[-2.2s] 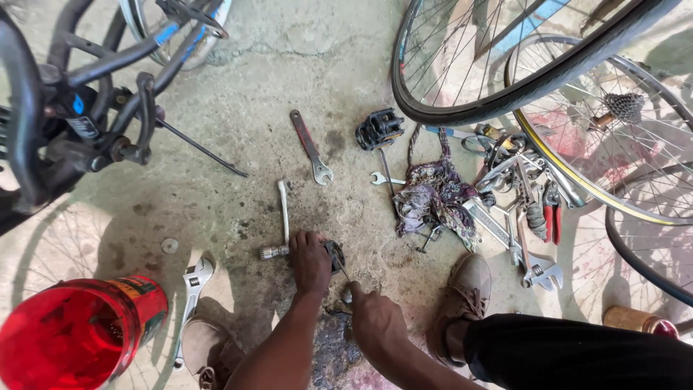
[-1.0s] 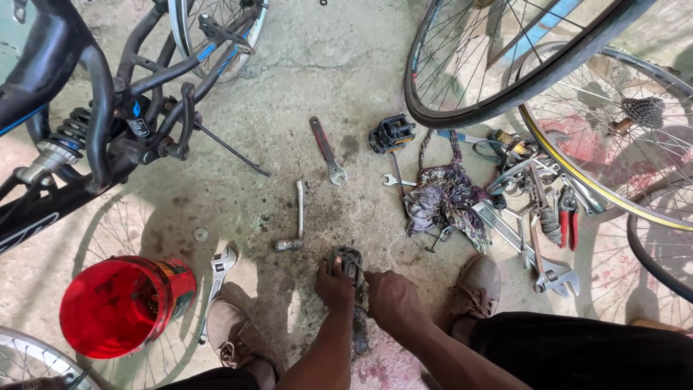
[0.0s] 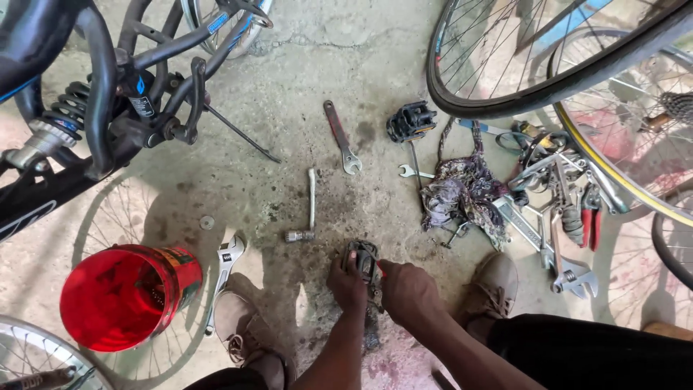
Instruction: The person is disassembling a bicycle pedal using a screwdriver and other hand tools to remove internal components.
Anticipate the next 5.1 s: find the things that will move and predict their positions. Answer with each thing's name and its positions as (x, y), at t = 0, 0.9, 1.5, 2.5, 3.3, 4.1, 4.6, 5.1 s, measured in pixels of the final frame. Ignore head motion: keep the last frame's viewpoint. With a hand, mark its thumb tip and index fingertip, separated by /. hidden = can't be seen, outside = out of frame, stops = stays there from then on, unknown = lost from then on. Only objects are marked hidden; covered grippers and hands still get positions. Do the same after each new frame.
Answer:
single black bicycle pedal: (363, 262) (364, 263) (361, 268) (356, 266) (354, 263) (364, 226) (348, 290) (353, 273)
left hand: (351, 255)/(351, 259) (350, 253)/(352, 259) (354, 254)/(351, 258) (350, 256)/(345, 265) (348, 254)/(343, 262) (294, 181)/(354, 192) (237, 230)/(319, 231) (258, 211)/(306, 214)
right hand: (390, 277)/(387, 265) (395, 281)/(388, 274) (402, 281)/(393, 276) (395, 270)/(393, 269) (399, 273)/(398, 277) (369, 262)/(367, 220) (355, 336)/(355, 280) (351, 330)/(369, 266)

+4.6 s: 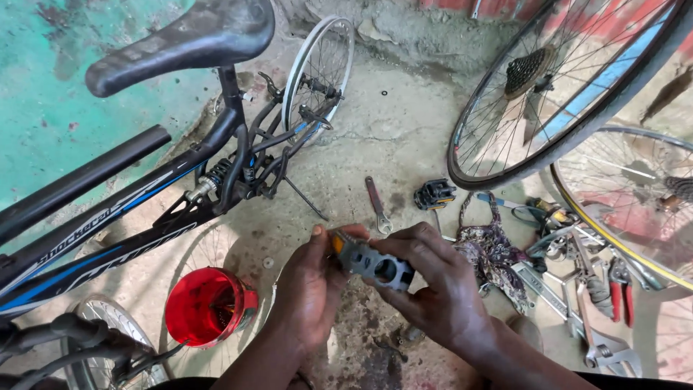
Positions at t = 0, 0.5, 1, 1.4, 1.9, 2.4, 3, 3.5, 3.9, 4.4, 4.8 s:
single black bicycle pedal: (371, 261) (374, 250) (395, 215) (389, 227) (383, 251) (394, 222) (388, 233) (387, 253) (398, 259) (378, 249) (374, 252)
left hand: (317, 226)/(358, 234) (328, 219)/(352, 223) (341, 228)/(352, 225) (359, 247)/(357, 225) (369, 253)/(373, 228) (350, 228)/(348, 223) (351, 233)/(336, 255) (401, 307)/(366, 217) (417, 295)/(382, 206) (397, 275)/(373, 212) (401, 279)/(372, 213)
right hand: (373, 282)/(374, 245) (371, 270)/(380, 236) (406, 230)/(409, 223) (383, 251)/(406, 233) (379, 269)/(392, 233) (399, 235)/(405, 227) (401, 246)/(390, 212) (411, 244)/(384, 249) (409, 256)/(385, 250) (379, 272)/(403, 251) (373, 285)/(396, 256)

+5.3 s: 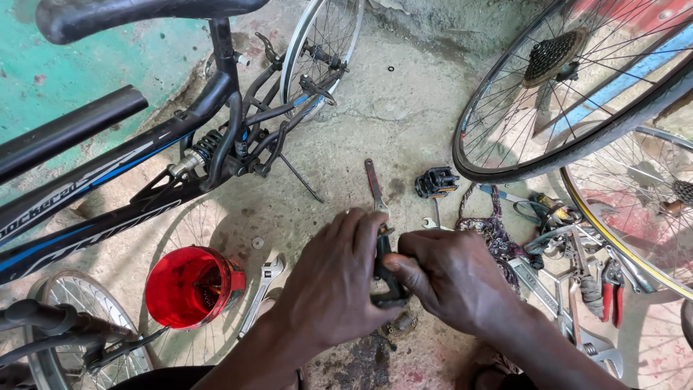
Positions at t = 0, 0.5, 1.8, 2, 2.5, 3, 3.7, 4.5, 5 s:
single black bicycle pedal: (388, 269) (380, 262) (429, 280) (440, 289) (417, 295) (408, 295) (402, 255) (509, 233) (556, 228)
zip-tied pair of black pedals: (435, 182) (435, 182) (435, 182) (435, 182) (435, 182) (435, 182) (435, 182) (447, 168) (418, 195)
left hand: (399, 311)/(379, 218) (372, 292)/(370, 226) (355, 254)/(352, 254) (384, 268)/(368, 277) (379, 257)/(352, 283) (367, 264)/(348, 292) (366, 235)/(361, 276) (438, 186)/(433, 172) (423, 213)/(413, 182)
right hand: (387, 260)/(414, 284) (382, 255)/(401, 278) (429, 296)/(429, 277) (432, 303)/(408, 283) (406, 310)/(395, 289) (400, 311)/(395, 295) (411, 275)/(422, 261) (511, 229)/(506, 235) (527, 238)/(525, 238)

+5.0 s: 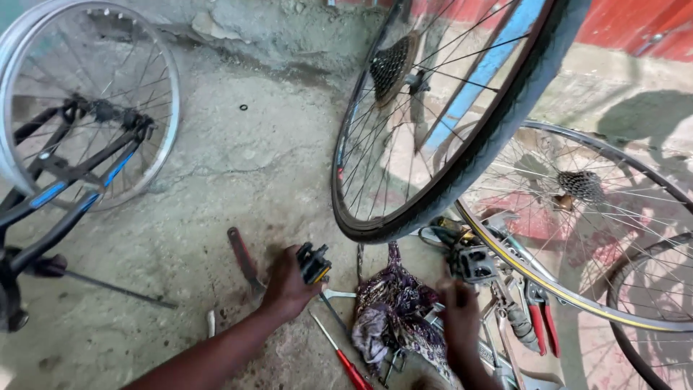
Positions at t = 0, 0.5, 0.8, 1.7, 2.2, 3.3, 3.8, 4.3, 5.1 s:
zip-tied pair of black pedals: (311, 264) outside outside outside outside outside (230, 386) (263, 370) outside
left hand: (322, 287)/(301, 249) outside outside outside/(233, 389) outside/(224, 365) outside/(243, 362) outside/(233, 367) (270, 388)/outside outside/(270, 388)
right hand: (445, 287)/(445, 284) outside outside outside outside/(270, 387) (301, 373)/(280, 375) outside outside outside

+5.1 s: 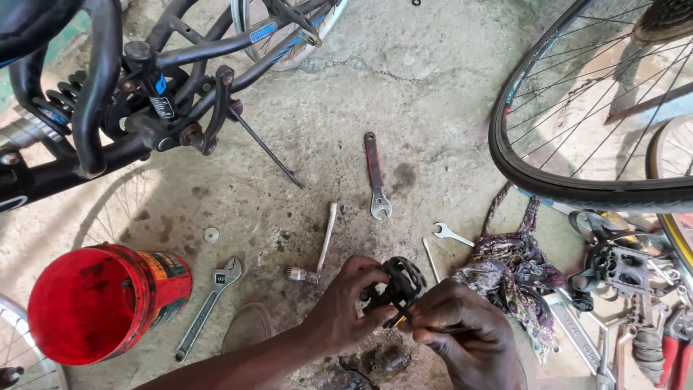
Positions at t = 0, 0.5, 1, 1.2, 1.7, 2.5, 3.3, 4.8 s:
zip-tied pair of black pedals: (394, 288) (404, 365) (384, 320) (369, 333) hidden outside outside outside
left hand: (392, 313)/(388, 291) (405, 353)/(393, 344) (395, 316)/(383, 315) (384, 330)/(378, 325) unknown
right hand: (416, 334)/(418, 328) (462, 285)/(449, 265) (454, 271)/(413, 356) (412, 320)/(371, 363) unknown

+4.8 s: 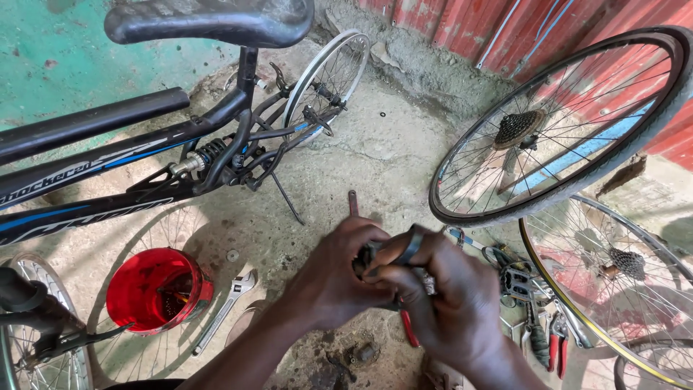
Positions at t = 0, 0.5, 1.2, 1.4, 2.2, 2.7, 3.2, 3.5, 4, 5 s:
zip-tied pair of black pedals: (388, 276) (418, 313) (385, 277) (394, 291) (394, 282) (391, 279) (390, 279) (389, 285) (395, 278) (404, 289)
left hand: (401, 305)/(387, 261) (420, 274)/(419, 279) (396, 248)/(395, 235) (402, 269)/(405, 253) (398, 261)/(388, 261) (391, 243)/(380, 254) (390, 243)/(380, 254) (389, 244)/(379, 263) (398, 257)/(392, 251) (407, 273)/(388, 267)
right hand: (379, 269)/(386, 262) (437, 222)/(434, 211) (396, 257)/(400, 246) (406, 248)/(408, 241) (407, 250)/(409, 245) (409, 258)/(411, 254) (411, 266)/(411, 254) (402, 264)/(402, 258) (413, 250)/(431, 247) (408, 244)/(423, 234)

